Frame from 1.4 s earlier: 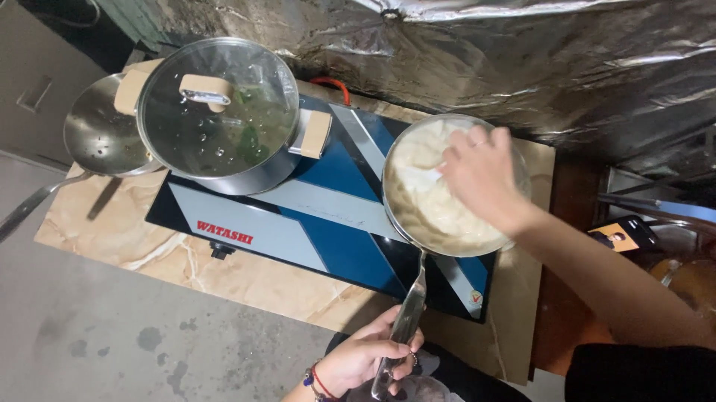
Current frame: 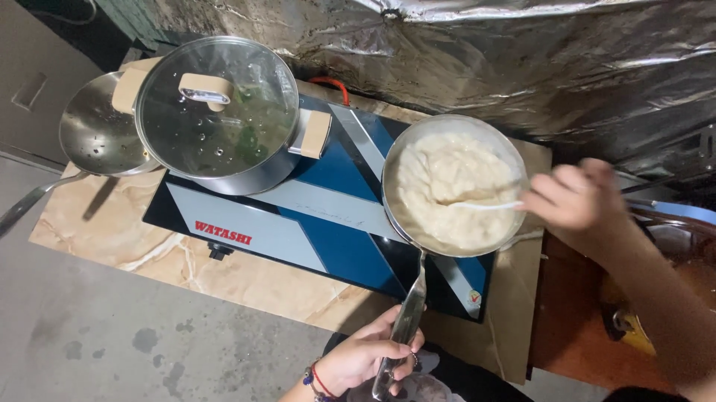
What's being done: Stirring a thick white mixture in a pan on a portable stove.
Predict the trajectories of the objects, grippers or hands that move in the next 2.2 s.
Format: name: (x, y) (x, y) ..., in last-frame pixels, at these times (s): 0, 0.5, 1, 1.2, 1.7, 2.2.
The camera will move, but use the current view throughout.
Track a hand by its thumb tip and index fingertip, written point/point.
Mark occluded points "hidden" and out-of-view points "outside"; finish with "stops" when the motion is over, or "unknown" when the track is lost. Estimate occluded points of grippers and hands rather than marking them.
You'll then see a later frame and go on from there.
white plastic spoon: (481, 207) (470, 244) (505, 187) (524, 184) (461, 157) (491, 210)
right hand: (515, 201)/(528, 199) (510, 241)/(514, 246) (526, 184)/(554, 192) (550, 180)/(569, 181) (472, 142)/(479, 143) (555, 205)/(547, 213)

